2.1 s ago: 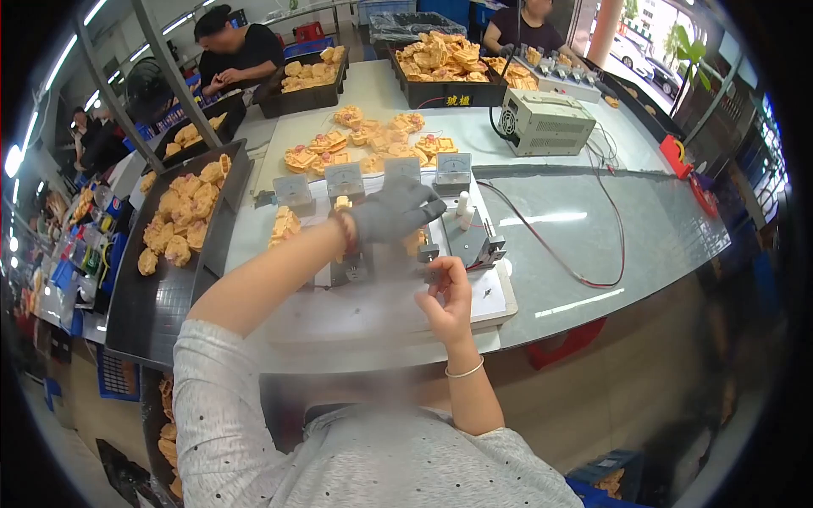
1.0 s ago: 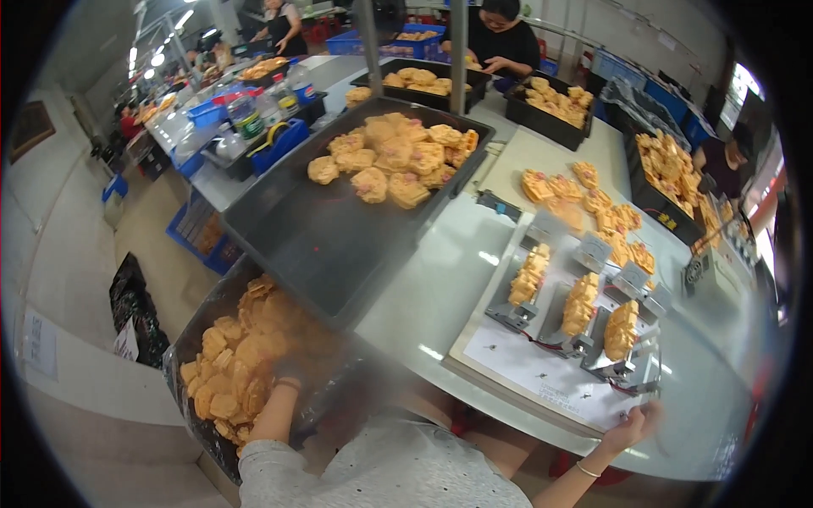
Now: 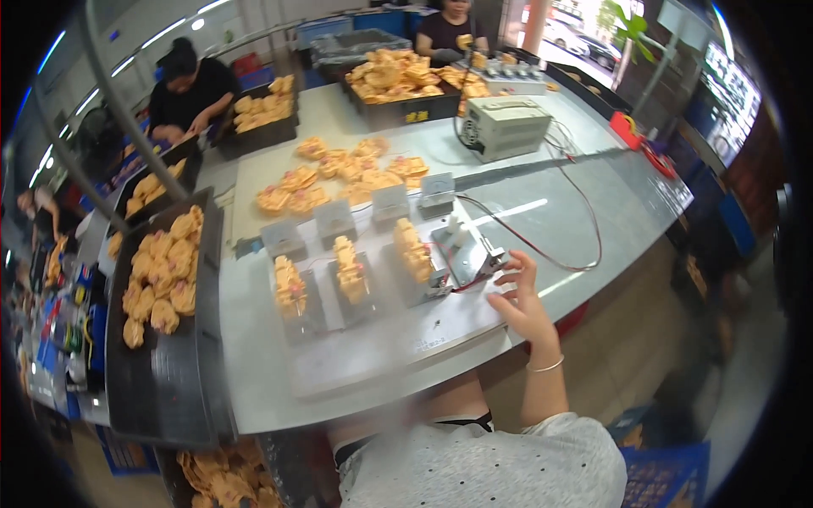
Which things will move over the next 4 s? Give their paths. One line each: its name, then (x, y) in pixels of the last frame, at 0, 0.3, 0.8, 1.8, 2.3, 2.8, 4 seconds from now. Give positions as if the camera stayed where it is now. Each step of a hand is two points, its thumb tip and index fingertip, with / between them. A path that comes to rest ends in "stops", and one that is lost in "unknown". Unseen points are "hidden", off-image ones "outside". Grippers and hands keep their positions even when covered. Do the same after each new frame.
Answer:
yellow plastic toy gearbox: hidden (201, 487) (232, 482) (452, 208) (462, 233) stops
left hand: (244, 507)/(235, 505) (204, 462)/(201, 459) (209, 446)/(218, 434) (451, 219)/(466, 214) (444, 248)/(477, 228) (319, 367)/(315, 367) (371, 328)/(339, 297)
right hand: (500, 287)/(516, 248) (618, 140)/(620, 136) (615, 107)/(598, 101) (484, 296)/(489, 277) (488, 295)/(500, 273) (491, 300)/(495, 304) (445, 310)/(452, 303)

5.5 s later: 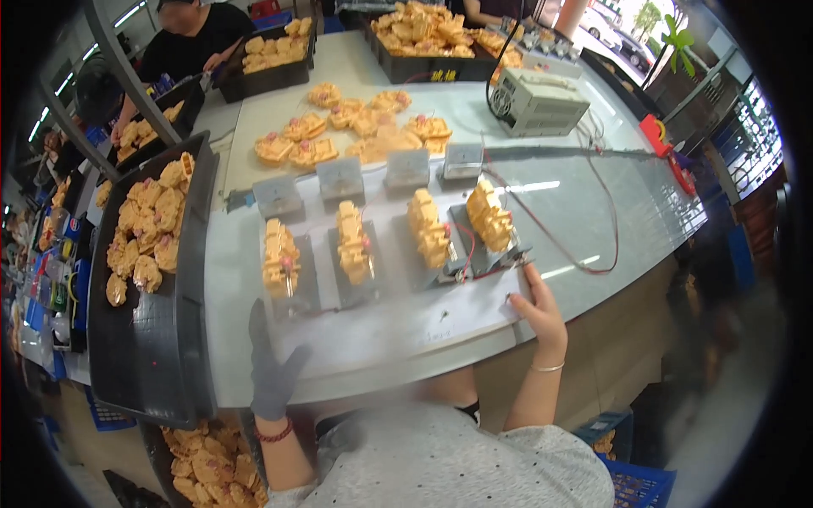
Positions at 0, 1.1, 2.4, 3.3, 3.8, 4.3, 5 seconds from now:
left hand: (307, 358)/(260, 312) (382, 335)/(370, 327) (386, 330)/(378, 327) (383, 329)/(374, 322) (379, 326)/(372, 320) (382, 334)/(375, 330) (276, 340)/(272, 338)
right hand: (510, 303)/(520, 264) (446, 319)/(449, 308) (453, 312)/(452, 304) (452, 308)/(453, 304) (452, 307)/(453, 303) (452, 311)/(454, 309) (507, 307)/(518, 294)

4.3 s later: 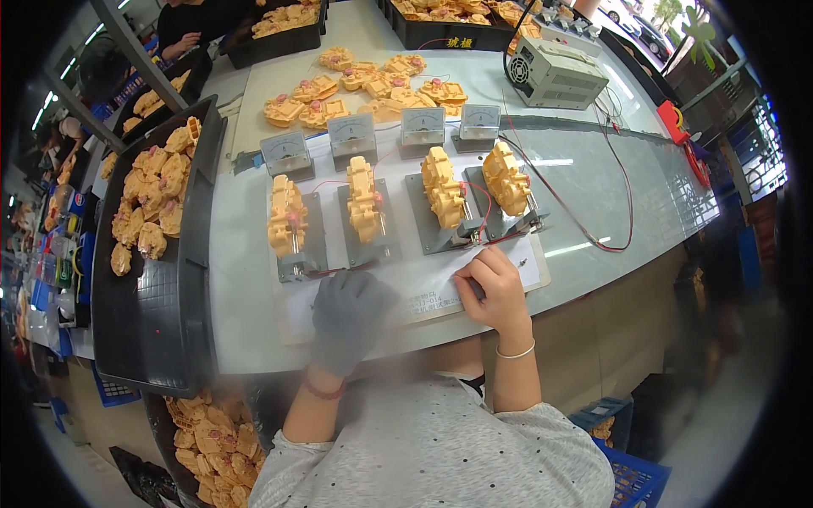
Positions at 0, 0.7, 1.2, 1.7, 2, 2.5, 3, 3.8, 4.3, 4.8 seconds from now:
yellow plastic toy gearbox: (286, 216) (286, 216) (281, 206) (173, 181) (152, 164) hidden hidden hidden hidden hidden
yellow plastic toy gearbox: (363, 199) (363, 199) (363, 199) (363, 199) (363, 199) (355, 173) (154, 166) hidden hidden hidden
yellow plastic toy gearbox: (442, 188) (442, 188) (442, 188) (442, 188) (442, 188) (442, 188) (442, 188) (432, 174) (146, 137) hidden
left hand: (391, 301)/(384, 296) (280, 305)/(275, 303) (303, 219)/(293, 209) (169, 196)/(169, 194) (180, 171)/(174, 163) (368, 165)/(345, 167) (161, 171)/(161, 164) (476, 204)/(443, 186) (155, 147)/(147, 144) (265, 64)/(263, 48)
right hand: (465, 279)/(467, 277) (523, 279)/(535, 265) (306, 327)/(294, 285) (392, 337)/(394, 287) (407, 304)/(419, 250) (385, 299)/(382, 262) (529, 316)/(542, 292) (453, 276)/(465, 244) (519, 314)/(548, 284) (548, 254)/(571, 222)

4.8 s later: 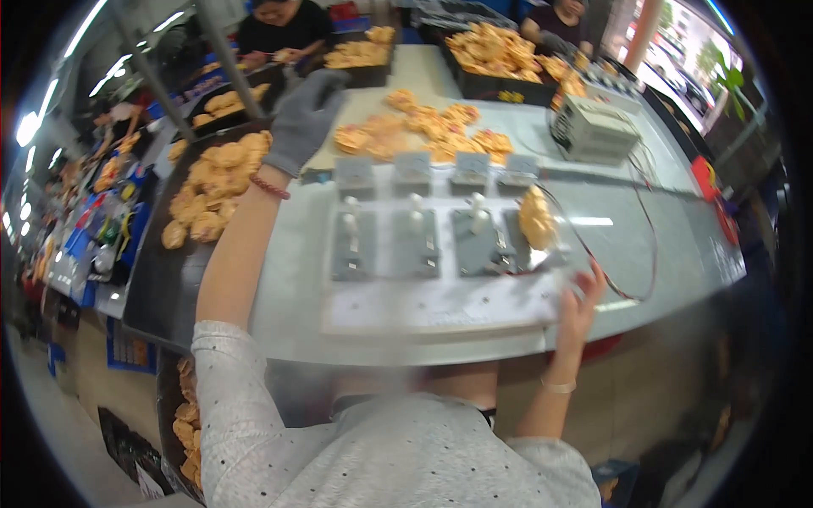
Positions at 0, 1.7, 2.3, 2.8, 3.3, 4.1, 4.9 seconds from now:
yellow plastic toy gearbox: (536, 217) (192, 216) hidden hidden hidden hidden hidden
yellow plastic toy gearbox: hidden hidden hidden hidden (229, 435) (340, 223) (344, 220)
left hand: (343, 94)/(342, 80) (194, 201)/(193, 203) (161, 307)/(151, 283) (261, 383)/(259, 388) (211, 415)/(219, 423) (345, 169)/(343, 190) (208, 396)/(212, 391)
right hand: (565, 289)/(589, 262) (581, 340)/(593, 328) (410, 343)/(416, 293) (361, 309)/(363, 264) (355, 327)/(348, 284) (357, 334)/(347, 287) (421, 303)/(437, 258)

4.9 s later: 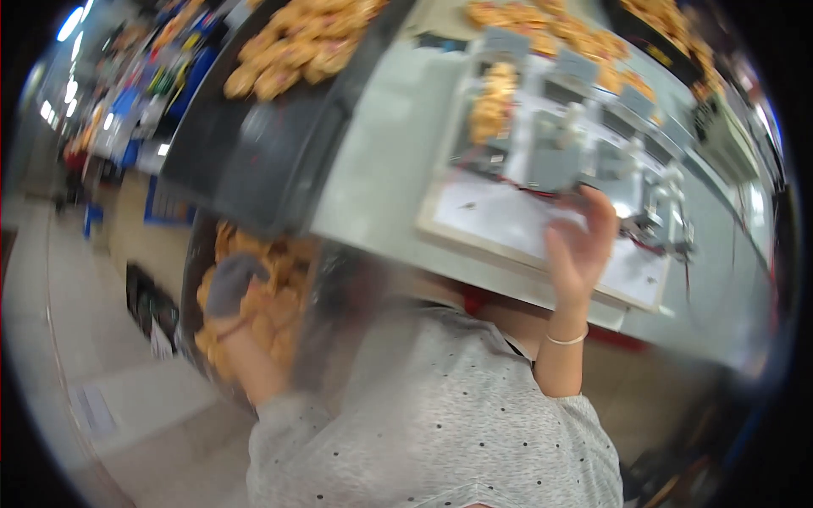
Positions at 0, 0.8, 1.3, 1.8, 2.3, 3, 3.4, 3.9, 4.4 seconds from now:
yellow plastic toy gearbox: hidden hidden (293, 284) (475, 84) (546, 102) (558, 116) (565, 120) (571, 136) (571, 136)
left hand: (249, 267)/(255, 261) (378, 164)/(381, 149) (299, 256)/(354, 258) (513, 93)/(517, 47) (576, 98)/(565, 77) (592, 118)/(575, 103) (590, 139)/(589, 92) (292, 293)/(330, 273) (311, 213)/(364, 190)
right hand: (549, 230)/(585, 188) (531, 250)/(552, 211) (537, 243)/(562, 195) (532, 244)/(555, 194) (530, 244)/(554, 193) (539, 247)/(561, 200) (542, 228)/(567, 179) (604, 240)/(632, 220) (603, 248)/(621, 234)

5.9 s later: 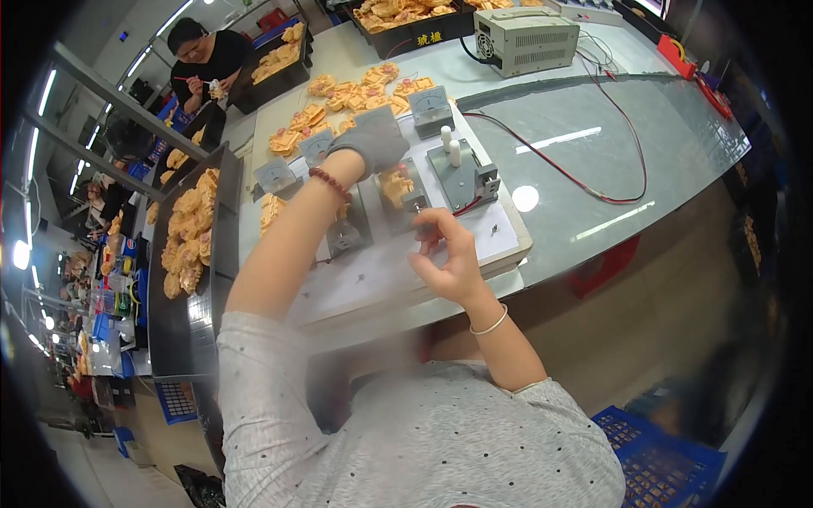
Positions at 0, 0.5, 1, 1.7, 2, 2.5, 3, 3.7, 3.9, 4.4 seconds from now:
yellow plastic toy gearbox: hidden hidden (241, 436) (192, 455) (218, 331) (435, 109) (459, 151) stops
left hand: (406, 143)/(386, 136) (233, 426)/(239, 418) (255, 426)/(248, 434) (197, 467)/(178, 450) (220, 347)/(222, 302) (409, 123)/(432, 92) (441, 151)/(457, 127) (305, 305)/(299, 304) (318, 295)/(311, 296) (347, 289)/(338, 291)
right hand: (413, 254)/(415, 218) (504, 195)/(523, 165) (542, 186)/(543, 168) (523, 205)/(530, 185) (505, 215)/(515, 188) (485, 214)/(496, 190) (481, 221)/(493, 195) (493, 232)/(502, 239) (501, 231)/(508, 238) (434, 256)/(441, 254)

